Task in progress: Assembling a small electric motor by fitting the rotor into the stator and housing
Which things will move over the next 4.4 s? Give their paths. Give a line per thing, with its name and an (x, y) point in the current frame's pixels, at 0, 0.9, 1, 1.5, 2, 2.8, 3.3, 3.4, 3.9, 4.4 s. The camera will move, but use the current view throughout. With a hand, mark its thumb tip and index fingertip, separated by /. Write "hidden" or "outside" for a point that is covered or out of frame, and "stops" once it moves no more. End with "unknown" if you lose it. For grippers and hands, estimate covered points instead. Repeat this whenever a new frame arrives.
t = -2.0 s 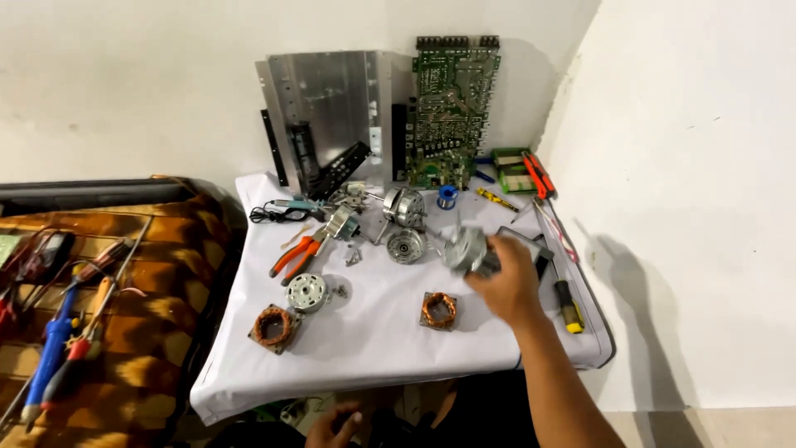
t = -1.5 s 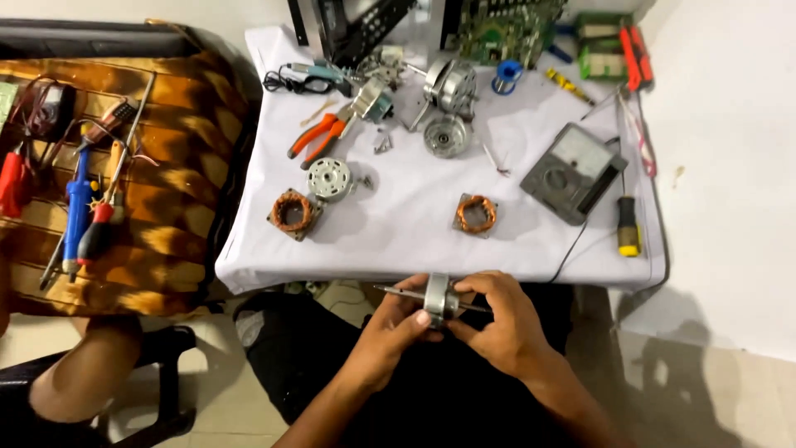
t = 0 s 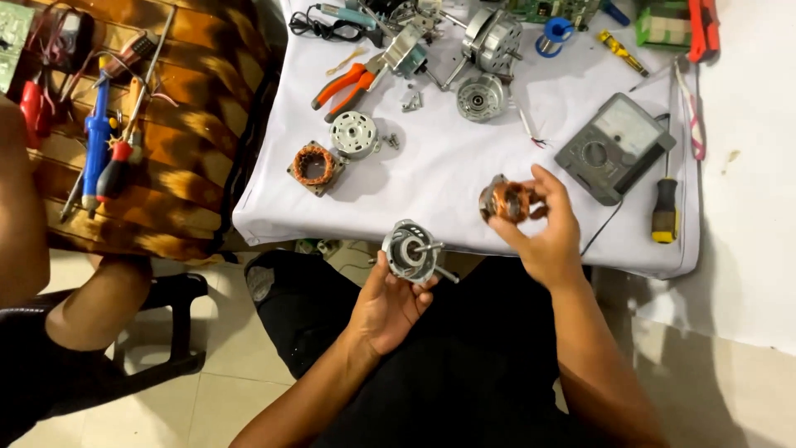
silver motor housing with rotor shaft: (410, 251) (422, 257) (422, 256) (408, 271) (431, 265) (416, 281) (409, 281) (407, 280) (416, 267) (424, 261)
copper-wound stator: (505, 202) (456, 267) (451, 269) (440, 279) (450, 276) (442, 295) (436, 293) (436, 291) (442, 277) (448, 267)
left hand: (377, 248)/(421, 259) (415, 267)/(446, 260) (414, 271)/(448, 260) (392, 284)/(436, 272) (435, 289)/(438, 250) (419, 304)/(445, 251) (403, 294)/(441, 263) (399, 292)/(440, 265) (398, 269)/(446, 263) (420, 263)/(448, 269)
right hand: (488, 221)/(535, 168) (445, 296)/(489, 225) (442, 293)/(487, 225) (447, 296)/(480, 238) (453, 292)/(468, 244) (451, 309)/(474, 252) (449, 311)/(479, 249) (449, 309)/(476, 246) (455, 300)/(478, 239) (461, 284)/(469, 234)

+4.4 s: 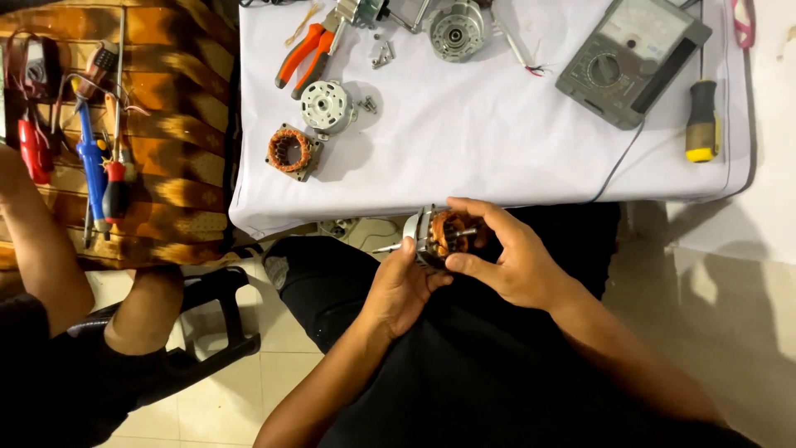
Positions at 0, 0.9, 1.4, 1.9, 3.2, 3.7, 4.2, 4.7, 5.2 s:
silver motor housing with rotor shaft: (414, 236) (412, 229) (400, 231) (411, 235) (397, 224) (406, 210) (416, 195) outside outside
copper-wound stator: (445, 235) (434, 238) (426, 234) (434, 238) (425, 235) (437, 213) (448, 194) outside outside
left hand: (408, 240)/(442, 239) (395, 236)/(441, 230) (427, 247)/(418, 219) (437, 256)/(408, 210) (397, 239)/(433, 220) unknown
right hand: (447, 259)/(449, 202) (447, 257)/(445, 230) (447, 254)/(453, 240) (450, 250)/(463, 255) (435, 267)/(449, 205) unknown

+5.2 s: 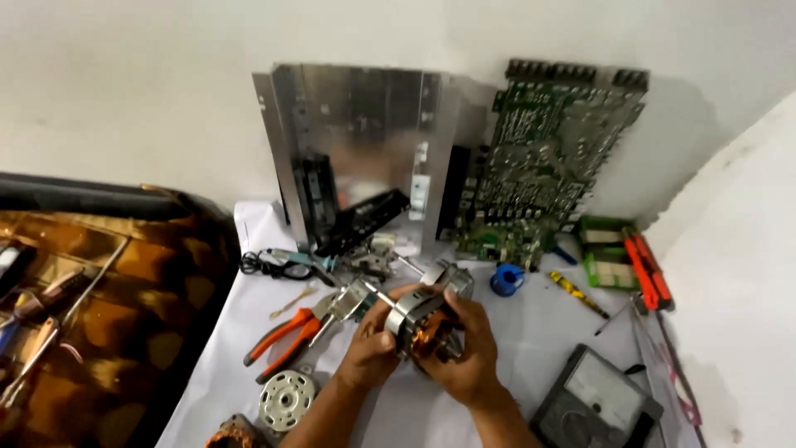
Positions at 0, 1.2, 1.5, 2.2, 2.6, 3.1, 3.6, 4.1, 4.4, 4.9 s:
silver motor housing with rotor shaft: (408, 315) (422, 305) (413, 299) (402, 311) (408, 318) (378, 301) (376, 299) (391, 303) (393, 302) (422, 304)
copper-wound stator: (434, 333) hidden hidden (423, 329) (428, 338) (431, 341) (492, 302) (479, 314) (474, 318) (463, 319)
left hand: (395, 339)/(423, 288) (424, 312)/(427, 277) (415, 317)/(417, 278) (396, 321)/(410, 277) (399, 334)/(419, 287) (359, 308)/(387, 269) (356, 311)/(377, 263) (371, 316)/(394, 270) (373, 316)/(394, 269) (403, 317)/(425, 291)

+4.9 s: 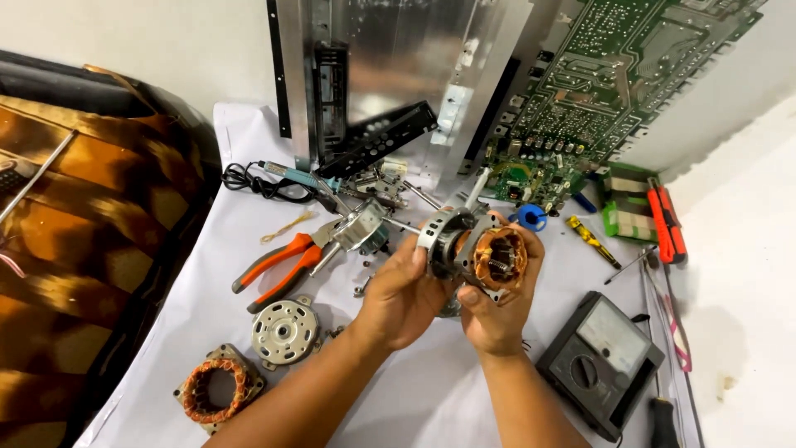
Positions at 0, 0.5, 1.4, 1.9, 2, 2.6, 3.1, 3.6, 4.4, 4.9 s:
silver motor housing with rotor shaft: (444, 239) (440, 253) (438, 249) (425, 246) (430, 247) (425, 238) (421, 239) (420, 242) (440, 255) (447, 263)
copper-wound stator: (495, 258) (484, 262) (468, 269) (455, 263) (458, 262) (467, 257) (468, 258) (467, 262) (523, 300) (532, 292)
left hand: (422, 252)/(447, 224) (418, 248)/(460, 244) (421, 270)/(447, 215) (399, 248)/(444, 215) (401, 243)/(450, 219) (403, 234)/(451, 231) (401, 237)/(447, 232) (401, 240)/(444, 231) (414, 250)/(458, 237) (420, 248)/(465, 240)
right hand: (459, 289)/(515, 229) (449, 302)/(508, 233) (436, 297)/(490, 235) (428, 292)/(481, 234) (428, 291)/(483, 229) (437, 281)/(487, 221) (438, 281)/(489, 224) (434, 285)/(487, 227) (490, 333)/(570, 273) (505, 320)/(570, 279)

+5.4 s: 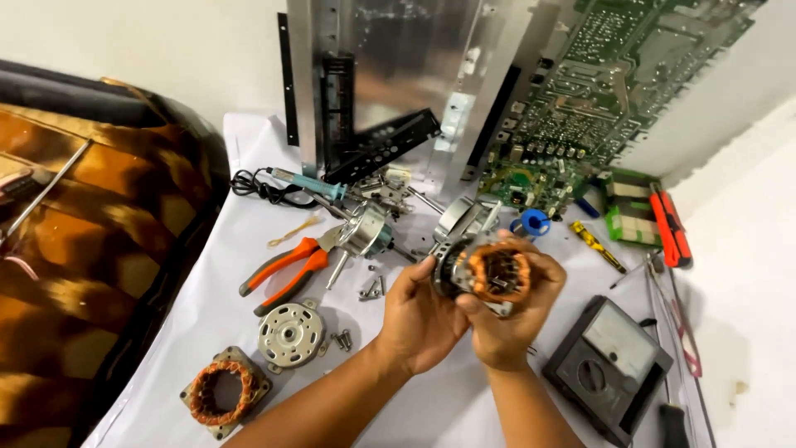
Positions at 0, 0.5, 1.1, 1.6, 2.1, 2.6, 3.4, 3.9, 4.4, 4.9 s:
silver motor housing with rotor shaft: (449, 269) (436, 254) (427, 256) (437, 250) (446, 249) (448, 250) (387, 217) (332, 188) (368, 209) (374, 213)
copper-wound stator: (496, 274) (472, 271) (468, 275) (463, 269) (464, 265) (466, 265) (417, 223) (353, 200) (396, 222) (406, 222)
grey metal motor end cover: (463, 295) (463, 295) (463, 295) (463, 295) (463, 295) (463, 295) (463, 295) (451, 287) (445, 308) (455, 276)
left hand: (432, 259)/(471, 253) (416, 247)/(467, 239) (410, 257)/(461, 243) (419, 258)/(443, 223) (436, 263)/(441, 223) (439, 263)/(439, 220) (415, 252)/(399, 188) (329, 216)/(355, 169) (374, 236)/(403, 193) (390, 244)/(406, 191)
right hand: (471, 301)/(529, 259) (425, 293)/(507, 248) (425, 296)/(488, 241) (434, 294)/(482, 241) (442, 291)/(482, 241) (444, 292)/(484, 244) (495, 278)/(521, 231) (432, 307)/(448, 270) (429, 347)/(453, 264) (443, 312)/(476, 236)

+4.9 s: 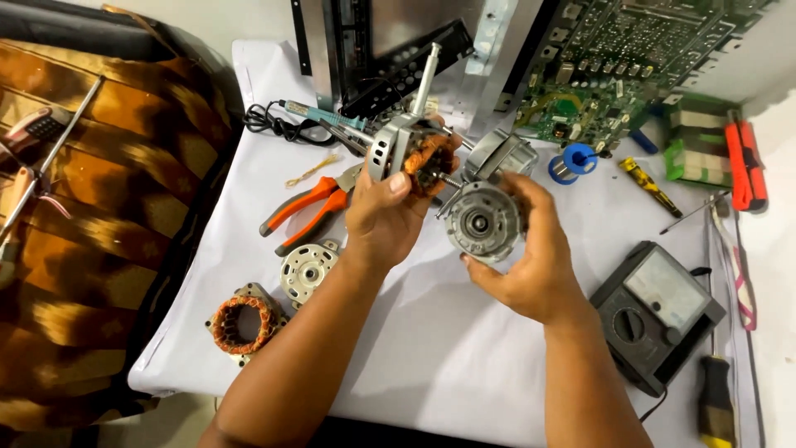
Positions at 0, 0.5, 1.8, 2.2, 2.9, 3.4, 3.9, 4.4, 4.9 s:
silver motor housing with rotor shaft: (391, 149) (435, 176) (438, 175) (450, 183) (446, 183) (447, 181) (452, 182) (466, 185) (469, 187)
copper-wound stator: (427, 159) (468, 181) (470, 181) (482, 191) (479, 188) (479, 184) (484, 188) (485, 196) (486, 199)
grey metal motor end cover: (483, 221) (518, 196) (550, 191) (527, 211) (530, 206) (515, 206) (508, 207) (499, 207) (501, 207)
left hand: (408, 184)/(428, 124) (469, 205)/(436, 144) (458, 202)/(446, 148) (468, 209)/(461, 158) (468, 209)/(449, 154) (472, 207)/(442, 152) (479, 207)/(452, 154) (464, 197)/(460, 159) (465, 195)/(458, 153)
right hand: (467, 260)/(508, 176) (488, 215)/(577, 163) (624, 192)/(584, 178) (515, 257)/(596, 174) (509, 250)/(588, 157) (495, 250)/(574, 162) (482, 231)/(531, 187) (475, 240)/(520, 184) (475, 231)/(508, 196)

